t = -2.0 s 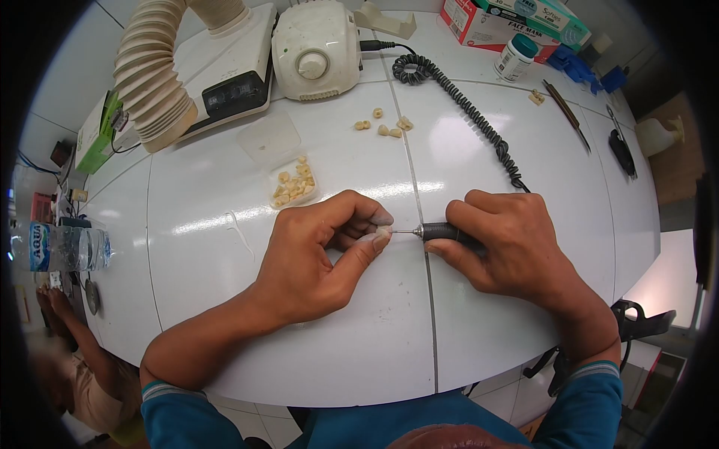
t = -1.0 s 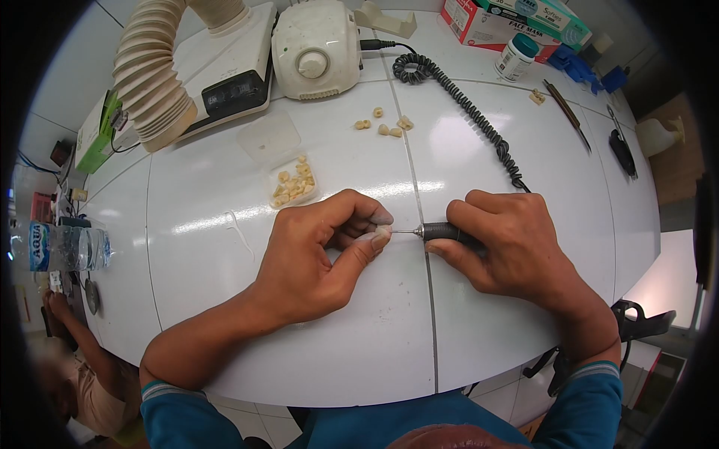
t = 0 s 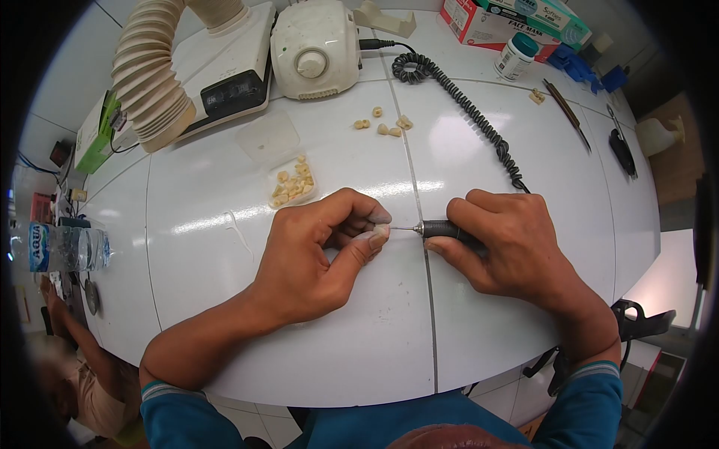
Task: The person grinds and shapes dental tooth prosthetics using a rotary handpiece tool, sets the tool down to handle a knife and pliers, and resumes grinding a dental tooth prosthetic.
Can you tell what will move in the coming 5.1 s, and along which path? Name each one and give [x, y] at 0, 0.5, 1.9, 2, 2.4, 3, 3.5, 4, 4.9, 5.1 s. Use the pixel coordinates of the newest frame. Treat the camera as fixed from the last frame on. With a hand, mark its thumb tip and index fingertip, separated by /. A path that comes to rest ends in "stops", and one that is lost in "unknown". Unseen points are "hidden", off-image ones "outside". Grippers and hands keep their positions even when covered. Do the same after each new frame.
left hand: [376, 237]/[378, 224] [382, 244]/[382, 226] [383, 245]/[380, 227] [383, 245]/[380, 227] [382, 242]/[380, 226] [381, 241]/[382, 226] [382, 247]/[382, 228] [382, 252]/[385, 231] [369, 237]/[385, 223] [363, 234]/[382, 217]

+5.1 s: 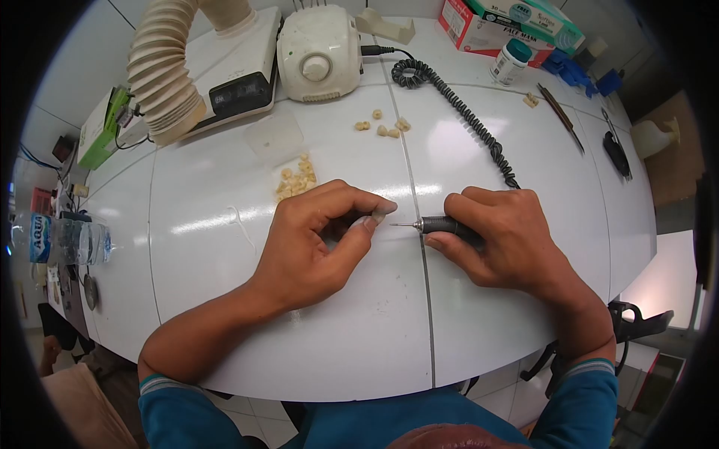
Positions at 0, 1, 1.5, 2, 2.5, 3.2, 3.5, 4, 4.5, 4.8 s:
small ivory tooth prosthetic: [377, 217] [382, 229] [385, 230] [385, 231] [385, 234] stops
left hand: [363, 228]/[381, 212] [381, 246]/[383, 223] [380, 247]/[387, 226] [382, 246]/[383, 226] [383, 248]/[384, 227] stops

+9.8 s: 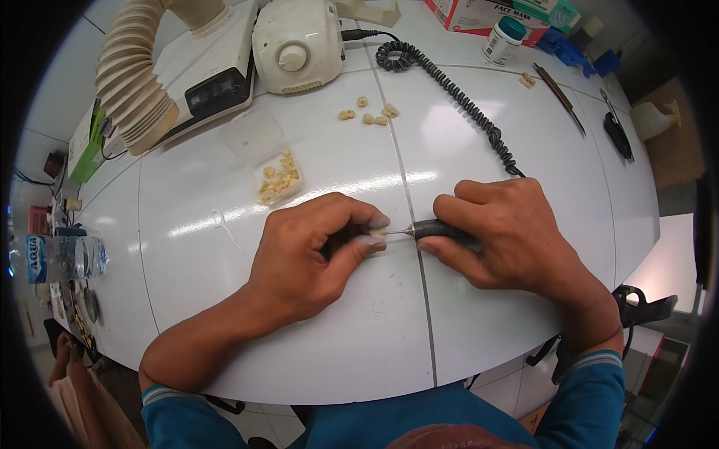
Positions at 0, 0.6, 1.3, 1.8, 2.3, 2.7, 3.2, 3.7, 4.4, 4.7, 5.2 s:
dark rotary handpiece: [434, 228] [436, 227] [431, 232] [429, 230] [428, 234] [432, 228] [437, 210] [454, 247] [441, 283] [438, 288] [440, 303]
small ivory tooth prosthetic: [377, 232] [378, 234] [378, 237] [380, 237] [377, 237] [376, 237] [374, 223] [384, 231] [406, 243] [404, 246] [400, 263]
left hand: [364, 242]/[375, 225] [376, 249]/[377, 224] [375, 250]/[375, 231] [372, 250]/[373, 231] [374, 250]/[371, 232] [372, 250]/[364, 235] [358, 235]/[373, 215] [359, 240]/[379, 224] [381, 263]/[397, 243] [382, 256]/[393, 239] [378, 270]/[405, 253]
right hand: [435, 244]/[459, 227] [434, 242]/[460, 225] [423, 249]/[453, 230] [422, 247]/[454, 231] [423, 249]/[451, 230] [424, 244]/[452, 225] [422, 229]/[452, 213] [421, 247]/[442, 224] [418, 254]/[433, 254] [424, 256]/[429, 252] [429, 273]/[421, 272]

